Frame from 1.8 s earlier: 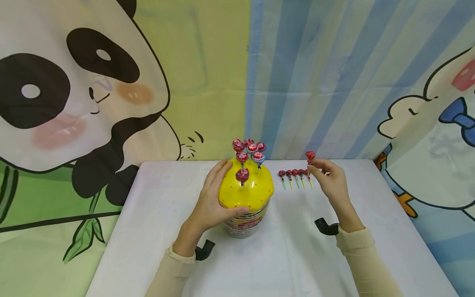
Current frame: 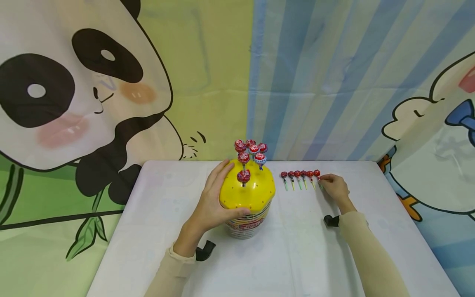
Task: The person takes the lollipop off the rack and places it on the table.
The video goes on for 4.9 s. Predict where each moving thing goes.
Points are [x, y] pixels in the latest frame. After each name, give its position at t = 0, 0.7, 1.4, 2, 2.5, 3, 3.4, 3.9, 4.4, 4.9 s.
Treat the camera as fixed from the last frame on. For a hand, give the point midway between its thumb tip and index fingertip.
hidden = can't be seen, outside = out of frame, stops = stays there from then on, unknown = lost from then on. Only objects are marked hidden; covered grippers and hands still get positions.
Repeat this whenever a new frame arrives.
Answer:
blue lollipop with green stick: [260, 159] [260, 159] [260, 159] [260, 159] [264, 156] [291, 155] [318, 157] [327, 167] [325, 172] [324, 172]
right hand: [320, 179] [306, 165] [268, 170] [260, 172] [262, 170] [287, 168] [315, 168] [327, 176] [326, 180] [326, 180]

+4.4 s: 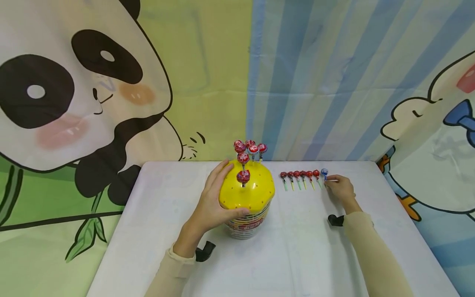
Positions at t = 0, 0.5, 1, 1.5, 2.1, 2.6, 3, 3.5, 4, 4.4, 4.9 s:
dark red lollipop with yellow stick: [243, 177] [243, 177] [243, 177] [243, 177] [243, 177] [243, 177] [243, 177] [243, 177] [245, 174] [269, 168] [295, 174]
right hand: [326, 180] [326, 180] [326, 180] [326, 180] [325, 176] [296, 157] [264, 175] [245, 188] [245, 186] [267, 179] [293, 185]

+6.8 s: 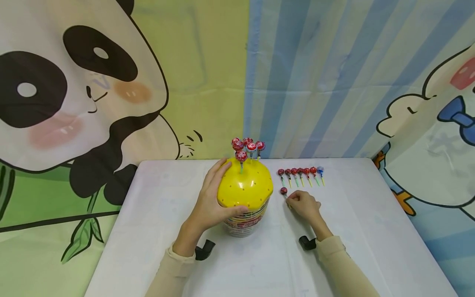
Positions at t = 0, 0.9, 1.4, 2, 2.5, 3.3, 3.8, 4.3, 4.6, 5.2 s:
purple lollipop: [260, 145] [260, 145] [260, 145] [260, 145] [260, 146] [281, 147] [293, 173] [293, 187] stops
right hand: [288, 201] [288, 200] [275, 167] [259, 156] [256, 156] [277, 159] [292, 183] [295, 197] stops

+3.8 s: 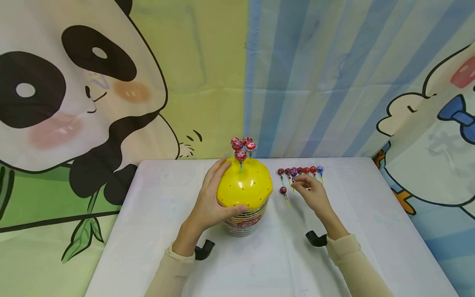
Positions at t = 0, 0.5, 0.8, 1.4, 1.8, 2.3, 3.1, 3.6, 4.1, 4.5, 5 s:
purple lollipop: [293, 172] [293, 186] stops
blue lollipop with red top: [251, 146] [251, 146] [251, 146] [251, 146] [251, 146] [251, 146] [250, 147] [254, 142] [278, 150] [297, 164] [305, 178]
right hand: [291, 182] [295, 196] [294, 198] [294, 198] [291, 185] [272, 167] [249, 158] [252, 155] [275, 163] [293, 175] [302, 187]

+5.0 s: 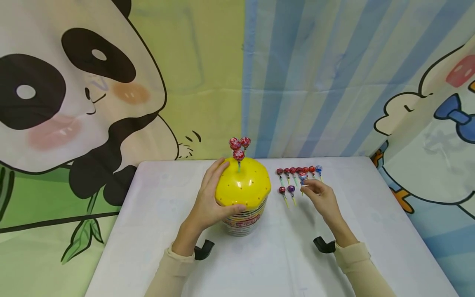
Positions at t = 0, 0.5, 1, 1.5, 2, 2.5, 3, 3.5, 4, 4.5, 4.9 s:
blue lollipop with red top: [303, 177] [302, 185] [299, 189] stops
red and pink lollipop: [238, 154] [238, 154] [238, 154] [238, 154] [238, 154] [238, 154] [238, 154] [238, 156] [257, 146] [284, 153] [304, 170]
right hand: [300, 187] [302, 194] [301, 197] [300, 197] [299, 184] [263, 166] [241, 166] [237, 166] [253, 158] [282, 168] [302, 180]

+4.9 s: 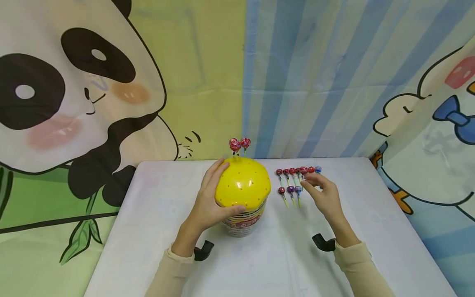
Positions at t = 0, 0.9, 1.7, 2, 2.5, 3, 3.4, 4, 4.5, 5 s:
red and pink lollipop: [304, 171] [307, 189] stops
dark red lollipop: [245, 143] [245, 143] [245, 143] [245, 143] [245, 143] [245, 143] [245, 143] [246, 140] [264, 140] [297, 163]
right hand: [302, 180] [308, 197] [306, 197] [307, 195] [293, 173] [257, 154] [244, 153] [243, 151] [262, 152] [296, 174]

